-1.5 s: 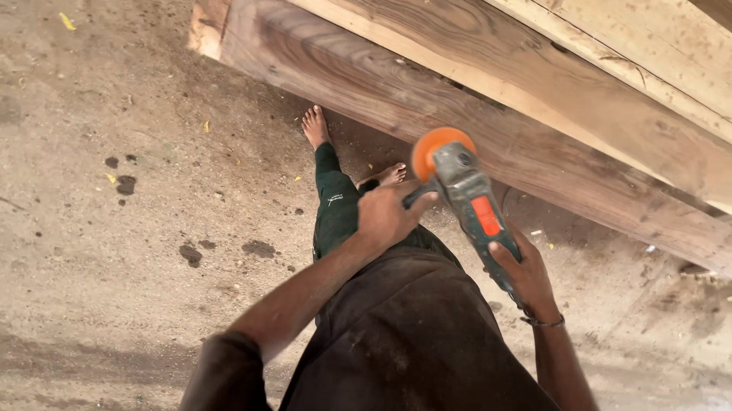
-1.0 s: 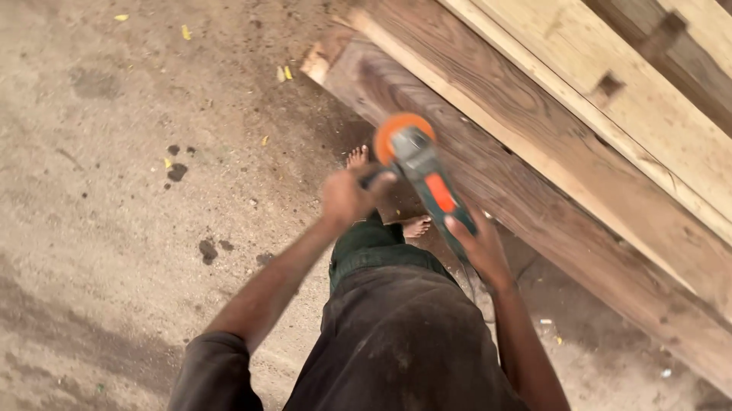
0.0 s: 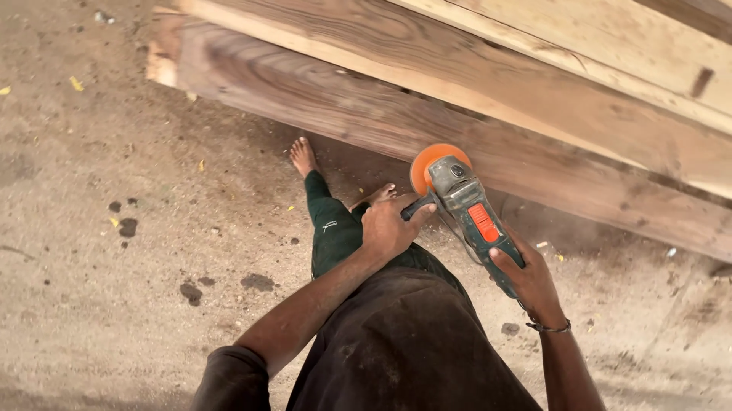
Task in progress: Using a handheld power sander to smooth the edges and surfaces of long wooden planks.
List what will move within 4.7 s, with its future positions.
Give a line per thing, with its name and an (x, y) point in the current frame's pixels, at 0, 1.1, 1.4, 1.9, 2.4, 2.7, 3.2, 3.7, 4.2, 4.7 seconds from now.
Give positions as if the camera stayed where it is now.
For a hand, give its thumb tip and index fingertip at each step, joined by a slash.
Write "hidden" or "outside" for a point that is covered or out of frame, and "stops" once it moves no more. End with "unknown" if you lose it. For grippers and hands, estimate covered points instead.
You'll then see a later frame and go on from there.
corded power sander with orange disc: (470, 209) (384, 189) (314, 175) (331, 194) (435, 229) (495, 252) (364, 140) (228, 51) (201, 42) (312, 111)
left hand: (435, 210)/(420, 198) (355, 183)/(345, 170) (275, 176)/(269, 163) (293, 196)/(283, 184) (404, 224)/(394, 208) (472, 239)/(459, 227) (328, 139)/(315, 132) (185, 65)/(182, 64) (153, 52)/(155, 55) (257, 110)/(255, 106)
right hand: (491, 250)/(495, 223) (395, 228)/(396, 212) (334, 219)/(345, 192) (355, 235)/(366, 212) (446, 269)/(455, 248) (494, 289)/(493, 274) (387, 178)/(395, 163) (262, 88)/(281, 95) (236, 80)/(259, 73) (339, 149)/(350, 137)

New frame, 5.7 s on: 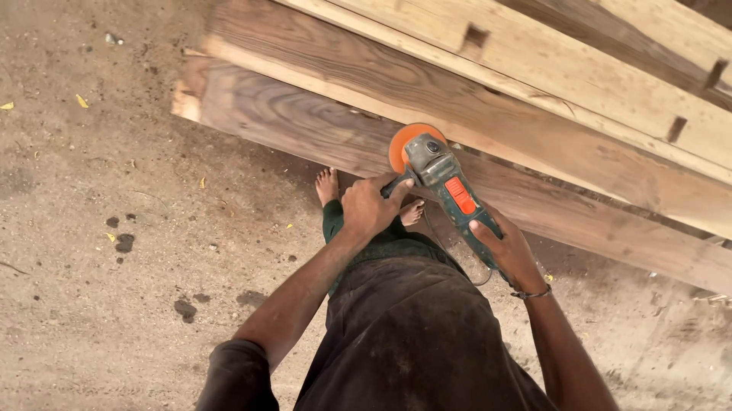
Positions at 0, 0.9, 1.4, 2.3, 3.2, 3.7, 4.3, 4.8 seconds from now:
corded power sander with orange disc: (447, 185) (526, 225) (361, 169) (548, 222) (436, 172) (507, 206) (589, 249) (643, 268)
left hand: (411, 182)/(397, 174) (502, 215)/(483, 211) (324, 178)/(314, 171) (516, 219)/(494, 208) (398, 182)/(384, 176) (475, 209)/(458, 200) (564, 249)/(541, 236) (621, 263)/(598, 249)
right hand: (471, 222)/(474, 199) (532, 261)/(519, 259) (407, 206)/(399, 181) (572, 262)/(559, 238) (473, 208)/(462, 208) (533, 244)/(520, 241) (612, 285)/(591, 272) (657, 307)/(635, 292)

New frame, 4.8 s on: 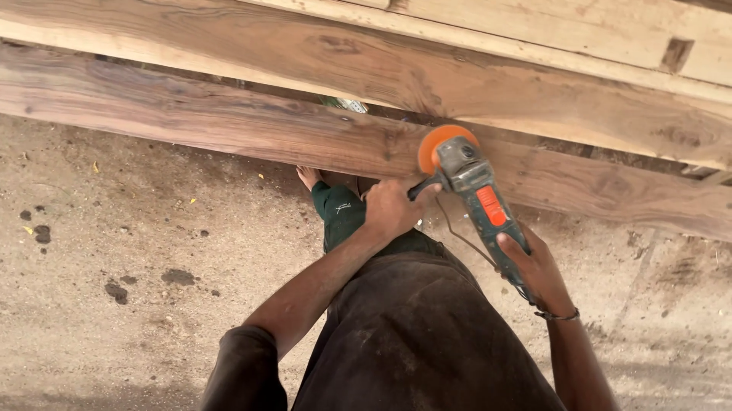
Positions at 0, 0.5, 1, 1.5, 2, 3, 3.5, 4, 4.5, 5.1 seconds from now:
corded power sander with orange disc: (479, 192) (455, 176) (190, 104) (227, 126) (358, 158) (297, 164) (316, 171) (399, 205) (473, 236) (490, 243)
left hand: (438, 189)/(427, 179) (415, 172)/(404, 165) (153, 118)/(155, 118) (190, 142)/(190, 140) (316, 167)/(310, 161) (262, 178)/(258, 172) (275, 185)/(268, 177) (360, 209)/(351, 197) (434, 231)/(424, 219) (456, 231)/(444, 221)
right hand: (498, 236)/(494, 224) (477, 216)/(468, 218) (224, 137)/(243, 135) (256, 161)/(282, 164) (385, 198)/(395, 197) (329, 199)/(339, 187) (347, 207)/(361, 199) (424, 243)/(427, 235) (487, 278)/(484, 271) (495, 279)/(489, 271)

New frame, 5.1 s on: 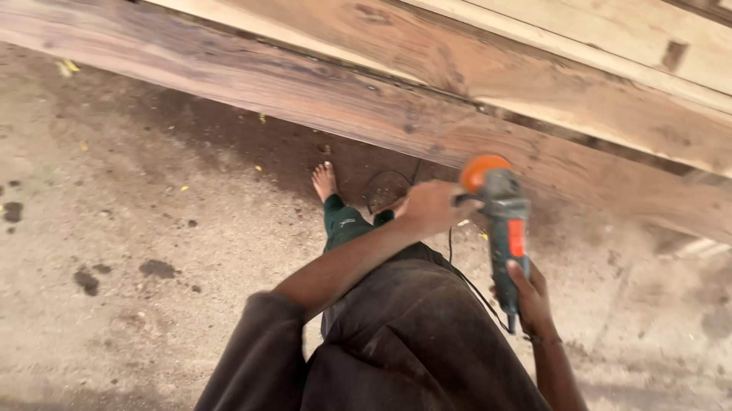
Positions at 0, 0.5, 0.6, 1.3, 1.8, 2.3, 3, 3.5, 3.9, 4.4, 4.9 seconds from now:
corded power sander with orange disc: (507, 223) (292, 144) (330, 152) (495, 200) (583, 231) (413, 146) (519, 175) (614, 201) (647, 220) (513, 164) (493, 152)
left hand: (476, 206)/(462, 201) (256, 156)/(247, 152) (292, 158)/(286, 152) (463, 195)/(449, 185) (557, 216)/(537, 213) (380, 156)/(366, 151) (490, 176)/(472, 169) (587, 197)/(566, 189) (626, 208)/(598, 207) (493, 163)/(472, 159) (458, 151)/(442, 146)
right hand: (510, 260)/(501, 255) (330, 184)/(336, 160) (361, 193)/(367, 167) (512, 242)/(510, 224) (583, 271)/(572, 263) (455, 180)/(448, 162) (549, 211)/(538, 196) (642, 236)/(626, 217) (659, 257)/(642, 246) (534, 200)/(524, 186) (522, 192)/(513, 171)

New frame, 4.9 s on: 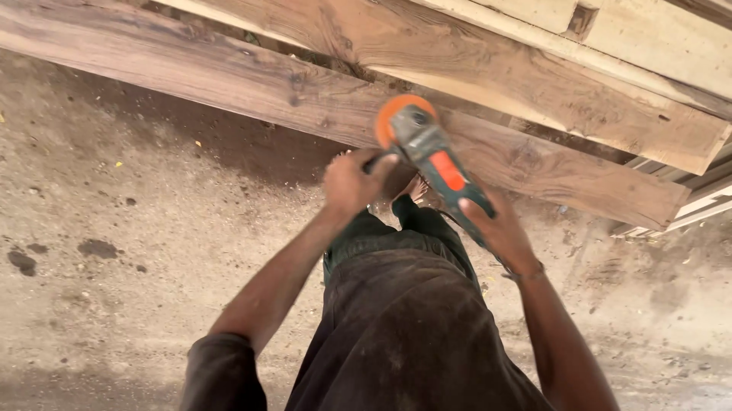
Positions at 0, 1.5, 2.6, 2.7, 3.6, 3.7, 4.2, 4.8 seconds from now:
corded power sander with orange disc: (436, 159) (702, 274) (688, 272) (687, 275) (672, 276) (674, 263) (663, 250) (660, 269)
left hand: (393, 157)/(382, 150) (682, 254)/(647, 250) (679, 254)/(646, 242) (676, 257)/(644, 243) (670, 254)/(641, 241) (673, 242)/(645, 224) (666, 229)/(649, 214) (674, 248)/(651, 230)
right hand: (462, 204)/(464, 178) (702, 313)/(686, 297) (689, 312)/(676, 296) (688, 316)/(673, 301) (669, 314)/(650, 298) (665, 304)/(647, 288) (650, 289)/(642, 273) (642, 304)/(626, 291)

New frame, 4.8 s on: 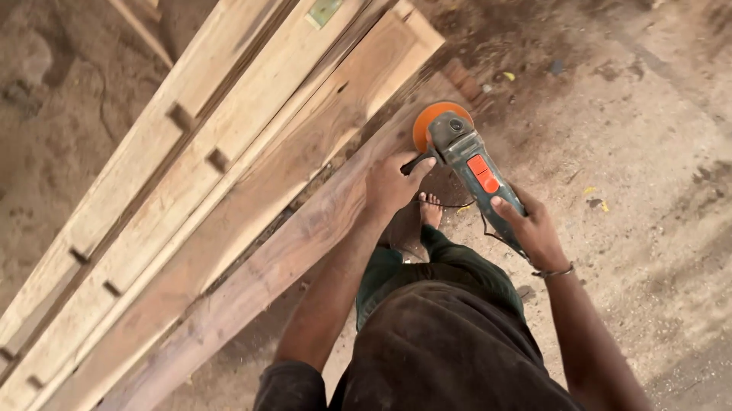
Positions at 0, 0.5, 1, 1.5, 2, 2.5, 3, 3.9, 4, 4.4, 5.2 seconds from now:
corded power sander with orange disc: (469, 163) (459, 152) (443, 168) (457, 160) (420, 196) (376, 221) (447, 125) (349, 226) (349, 235) (438, 169) (371, 230)
left hand: (431, 162)/(420, 159) (422, 155)/(411, 150) (411, 168)/(399, 162) (422, 159)/(409, 157) (382, 199)/(373, 194) (345, 228)/(338, 222) (407, 129)/(393, 126) (317, 238)/(312, 232) (320, 245)/(314, 238) (397, 175)/(388, 170) (338, 240)/(330, 235)
right hand: (493, 202)/(500, 185) (489, 191)/(493, 174) (476, 202)/(482, 180) (486, 195)/(488, 178) (446, 228)/(450, 209) (410, 249)/(420, 224) (475, 164)/(476, 148) (381, 251)/(383, 228) (383, 256)/(386, 229) (467, 204)/(471, 190) (399, 255)/(404, 237)

